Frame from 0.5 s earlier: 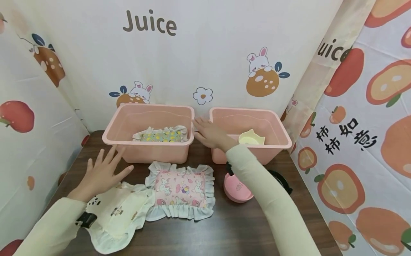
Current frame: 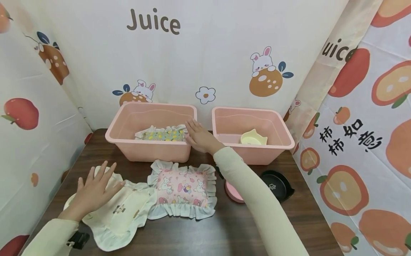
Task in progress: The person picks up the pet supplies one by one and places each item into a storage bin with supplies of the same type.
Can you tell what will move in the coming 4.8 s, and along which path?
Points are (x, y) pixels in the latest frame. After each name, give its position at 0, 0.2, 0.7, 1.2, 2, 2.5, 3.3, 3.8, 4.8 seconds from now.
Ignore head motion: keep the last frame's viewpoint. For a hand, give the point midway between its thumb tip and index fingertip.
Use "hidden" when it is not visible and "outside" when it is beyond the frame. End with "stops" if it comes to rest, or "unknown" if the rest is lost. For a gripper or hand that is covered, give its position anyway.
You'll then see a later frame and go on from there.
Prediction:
cream ruffled pillow with bear print: (114, 209) (114, 209) (114, 209) (113, 207) (113, 205) (110, 199) (108, 156) (123, 109) (153, 119)
left hand: (117, 174) (117, 178) (117, 187) (118, 200) (121, 208) (115, 200) (110, 157) (127, 107) (159, 116)

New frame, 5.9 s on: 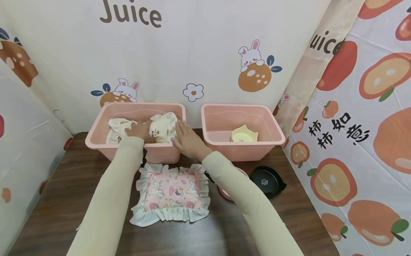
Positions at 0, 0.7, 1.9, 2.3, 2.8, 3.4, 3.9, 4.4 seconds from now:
left hand: (152, 130) (154, 130) (151, 125) (152, 132) (157, 161) (167, 188) (170, 192) (171, 193)

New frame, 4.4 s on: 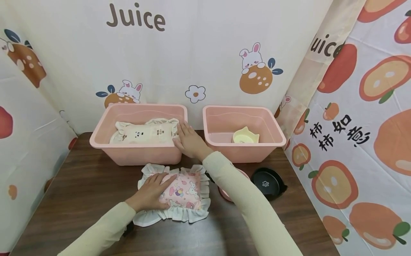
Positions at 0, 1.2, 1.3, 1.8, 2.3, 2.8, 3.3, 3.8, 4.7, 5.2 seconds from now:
pink patterned pillow with white ruffles: (173, 193) (144, 199) (139, 197) (122, 176) (125, 137) (136, 117) (145, 123) (148, 126) stops
left hand: (172, 193) (141, 196) (135, 194) (115, 173) (116, 137) (132, 114) (144, 122) (146, 128) (146, 129) (151, 126)

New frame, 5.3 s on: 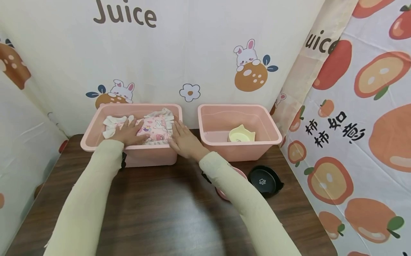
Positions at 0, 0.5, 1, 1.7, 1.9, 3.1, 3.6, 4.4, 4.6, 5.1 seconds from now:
right hand: (169, 132) (169, 132) (169, 131) (201, 133) (215, 140) (231, 191) (225, 197) stops

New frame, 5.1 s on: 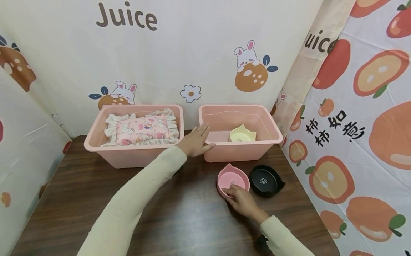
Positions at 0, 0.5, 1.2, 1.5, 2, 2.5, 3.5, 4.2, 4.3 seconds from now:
pink cat-ear pet bowl: (233, 182) (231, 183) (241, 170) (245, 153) (244, 130) (240, 117) (221, 123) (215, 132) (215, 133)
right hand: (225, 198) (228, 197) (240, 188) (245, 172) (242, 145) (236, 128) (221, 131) (217, 138) (217, 139)

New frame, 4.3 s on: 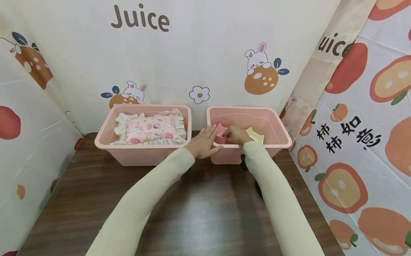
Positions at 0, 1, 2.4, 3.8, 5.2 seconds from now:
right hand: (224, 141) (224, 143) (227, 144) (228, 136) (269, 183)

